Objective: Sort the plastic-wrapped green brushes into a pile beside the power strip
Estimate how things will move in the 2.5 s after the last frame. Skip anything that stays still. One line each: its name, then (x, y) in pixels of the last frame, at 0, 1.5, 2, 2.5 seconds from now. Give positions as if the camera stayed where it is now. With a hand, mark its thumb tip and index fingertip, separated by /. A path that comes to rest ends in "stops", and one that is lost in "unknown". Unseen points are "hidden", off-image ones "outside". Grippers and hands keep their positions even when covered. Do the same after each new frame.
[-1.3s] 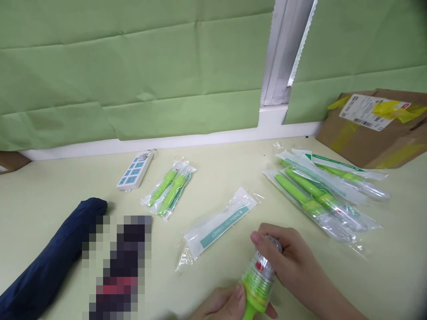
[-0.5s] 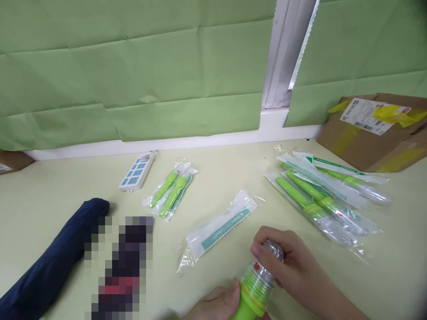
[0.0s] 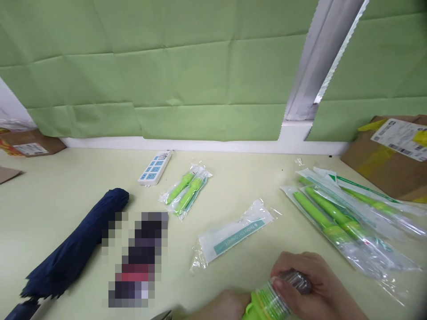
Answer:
green brush with clear cap: (266, 304) (251, 249) (202, 191) (208, 189)
left hand: outside (235, 270)/(234, 243) (203, 201)/(201, 197) (212, 198)/(211, 191)

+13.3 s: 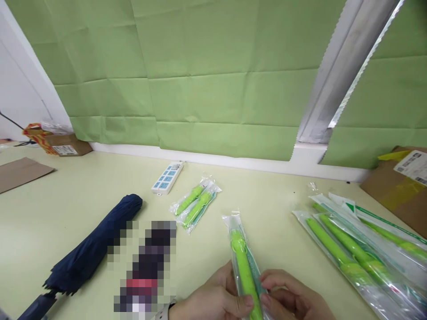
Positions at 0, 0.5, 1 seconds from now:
green brush with clear cap: (246, 274) (242, 269) (204, 200)
clear plastic sleeve with teal stripe: (245, 269) (242, 262) (204, 200)
left hand: (262, 314)/(257, 278) (251, 278)/(247, 263) (212, 213)/(209, 206)

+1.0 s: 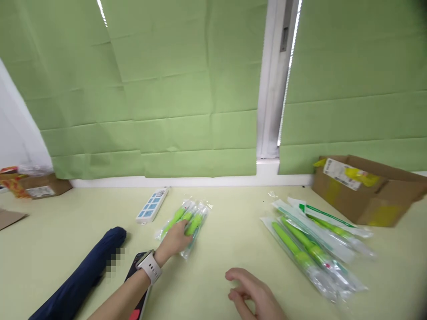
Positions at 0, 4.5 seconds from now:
green brush with clear cap: (186, 220) (171, 220)
clear plastic sleeve with teal stripe: (186, 220) (173, 219)
clear plastic sleeve with teal stripe: (300, 258) (204, 268)
left hand: (194, 232)/(191, 225) (194, 231)/(196, 236)

